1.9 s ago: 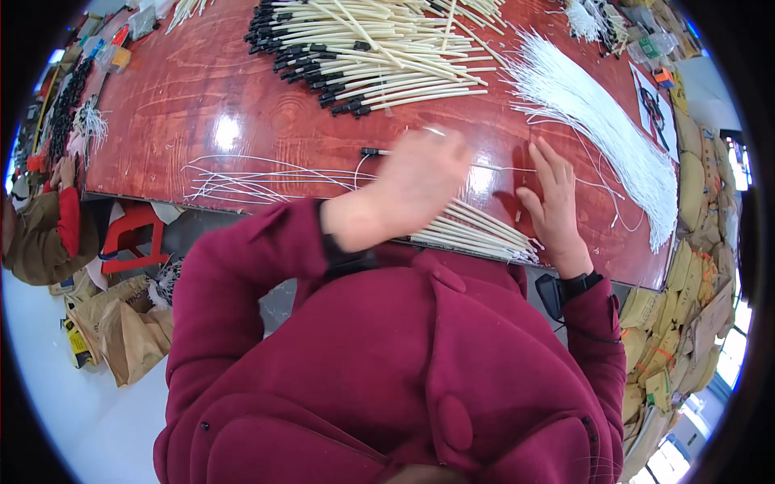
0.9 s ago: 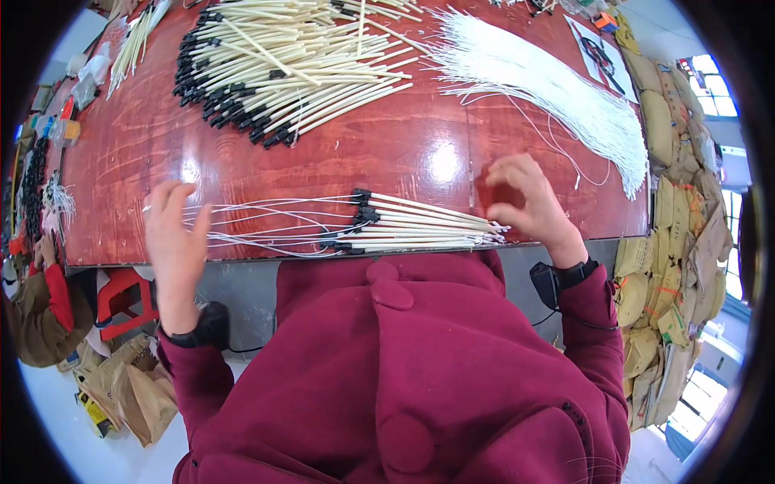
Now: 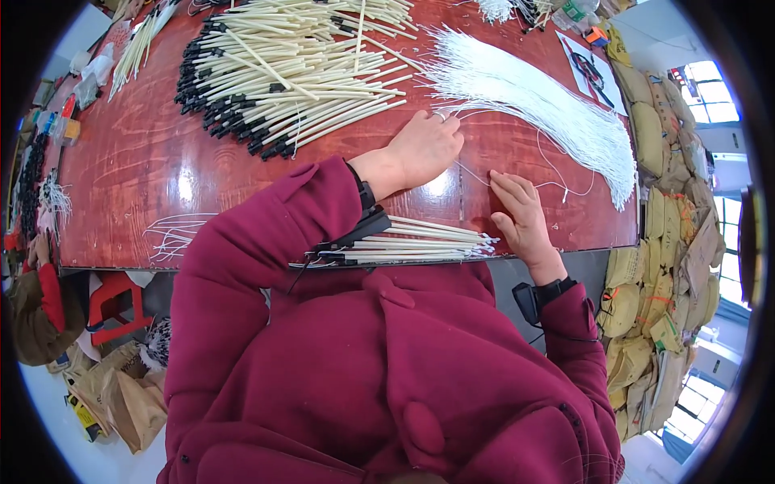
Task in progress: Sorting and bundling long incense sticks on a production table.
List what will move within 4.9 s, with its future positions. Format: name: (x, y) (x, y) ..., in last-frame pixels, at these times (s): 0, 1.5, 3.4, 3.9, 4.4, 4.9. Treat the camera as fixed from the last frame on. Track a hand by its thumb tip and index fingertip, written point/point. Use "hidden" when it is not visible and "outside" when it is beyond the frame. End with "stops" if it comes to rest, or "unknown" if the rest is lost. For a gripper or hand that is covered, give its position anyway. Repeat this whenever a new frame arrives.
cream stick with black tip: hidden hidden (319, 178) (393, 162) (387, 162) (408, 220)
thin white string: (484, 180) (453, 166) (465, 168) (469, 170) (427, 170) (297, 215)
left hand: (446, 150)/(448, 144) (281, 87)/(290, 77) (363, 182)/(366, 175) (378, 178)/(375, 170) (336, 168)/(336, 155) (175, 222)/(173, 219)
right hand: (490, 214)/(494, 181) (486, 201)/(493, 158) (473, 206)/(484, 157) (463, 189)/(469, 146) (433, 175)/(433, 167) (463, 235)/(470, 221)

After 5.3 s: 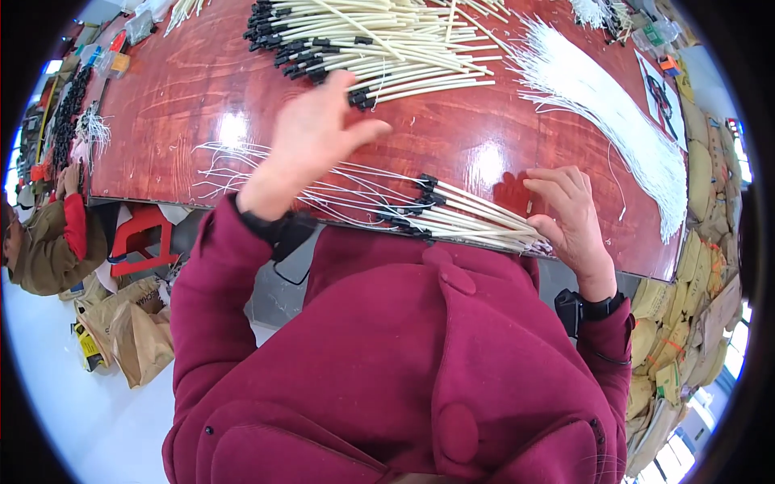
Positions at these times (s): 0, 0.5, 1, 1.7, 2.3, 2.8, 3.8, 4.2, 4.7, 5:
cream stick with black tip: hidden hidden hidden hidden hidden hidden (327, 152) (436, 139) (446, 149) (448, 148)
thin white string: hidden hidden hidden (544, 145) (519, 151) (519, 149) (519, 148) (554, 151) (559, 152) (562, 176)
left hand: (365, 115)/(348, 96) (217, 183)/(205, 197) (433, 124)/(432, 105) (473, 129)/(475, 125) (386, 65)/(395, 52) (383, 43)/(401, 34) (382, 143)/(384, 137) (490, 162)/(491, 158) (386, 141)/(381, 131) (411, 147)/(398, 136)
right hand: (522, 224)/(531, 186) (535, 193)/(538, 170) (557, 133)/(555, 104) (555, 167)/(555, 139) (559, 190)/(566, 161) (561, 189)/(566, 160) (555, 188)/(567, 160) (512, 190)/(522, 144) (503, 165)/(501, 129) (495, 169)/(493, 160)

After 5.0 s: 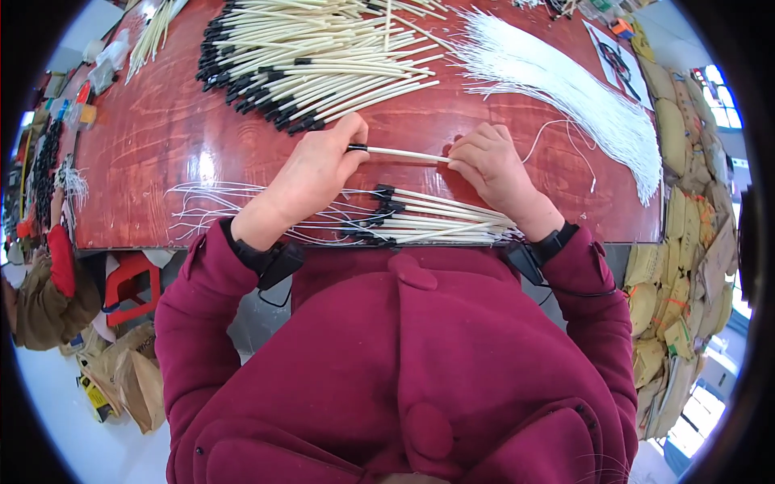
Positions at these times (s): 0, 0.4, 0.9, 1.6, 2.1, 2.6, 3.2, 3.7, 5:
cream stick with black tip: (406, 154) (443, 184) (461, 227) stops
thin white string: (523, 161) (333, 182) hidden hidden hidden hidden hidden hidden hidden
thin white string: hidden hidden hidden hidden (548, 143) (527, 165) (524, 161) (524, 149) (484, 152)
left hand: (368, 159)/(354, 150) (215, 180)/(207, 184) (364, 172)/(349, 151) (482, 148)/(486, 128) (520, 131)/(525, 125) (500, 156)/(495, 150) (477, 157)/(475, 148) (472, 143)/(469, 138) (381, 74)/(383, 67)
right hand: (456, 166)/(453, 158) (495, 188)/(498, 185) (531, 182)/(535, 157) (598, 134)/(605, 118) (532, 176)/(536, 150) (528, 201)/(535, 161) (531, 193)/(534, 157) (526, 184)/(534, 147) (527, 187)/(536, 145)

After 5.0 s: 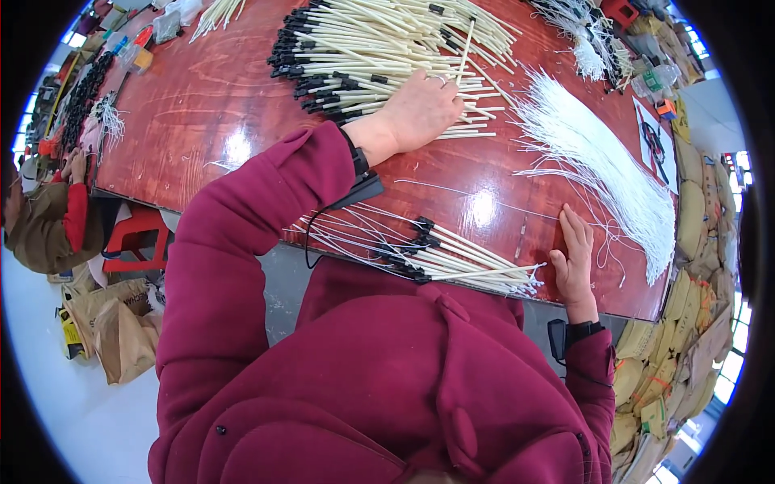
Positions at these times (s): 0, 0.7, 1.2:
cream stick with black tip: hidden (317, 174) (322, 190)
left hand: (442, 113)/(445, 107) (350, 168)/(351, 165) (353, 185)/(351, 183)

